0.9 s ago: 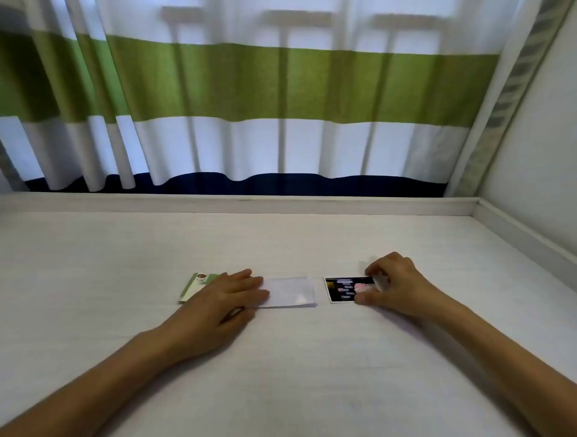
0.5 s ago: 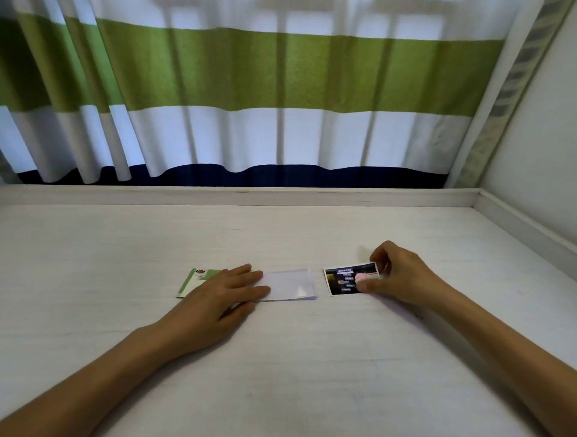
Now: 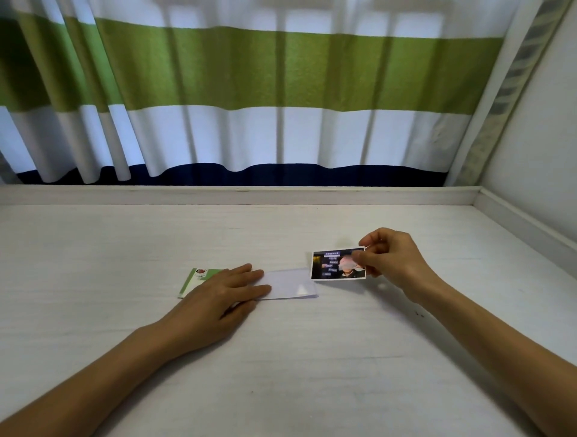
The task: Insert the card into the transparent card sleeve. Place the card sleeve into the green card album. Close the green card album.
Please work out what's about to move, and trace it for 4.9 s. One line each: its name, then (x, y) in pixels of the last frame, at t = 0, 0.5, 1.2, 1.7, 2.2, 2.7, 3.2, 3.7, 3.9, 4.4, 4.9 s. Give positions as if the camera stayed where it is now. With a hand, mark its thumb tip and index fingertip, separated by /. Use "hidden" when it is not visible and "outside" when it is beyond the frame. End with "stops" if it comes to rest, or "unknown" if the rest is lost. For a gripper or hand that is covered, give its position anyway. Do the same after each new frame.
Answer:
dark printed photo card: (338, 264) (333, 279) (320, 281) (298, 281) (294, 279) (291, 280) (280, 282) (282, 282) (283, 281) (283, 281) hidden
small green card album: (215, 282) (215, 282) (215, 282) (215, 282) (215, 282) (215, 282) (215, 282) (215, 282) (237, 282) (237, 256) (291, 277)
left hand: (257, 297)/(271, 283) (259, 297)/(272, 283) (251, 291)/(246, 271) (253, 290)/(248, 283) (249, 295)/(247, 285) (252, 290)/(250, 284) (249, 295)/(249, 286) (249, 298)/(251, 283) (236, 295)/(243, 285) (227, 256)/(219, 229) (259, 302)/(275, 283)
right hand: (354, 255)/(361, 248) (345, 268)/(351, 260) (357, 288)/(356, 289) (328, 291)/(325, 288) (322, 281)/(324, 280) (317, 288)/(316, 280) (310, 293)/(306, 278) (319, 308)/(309, 290) stops

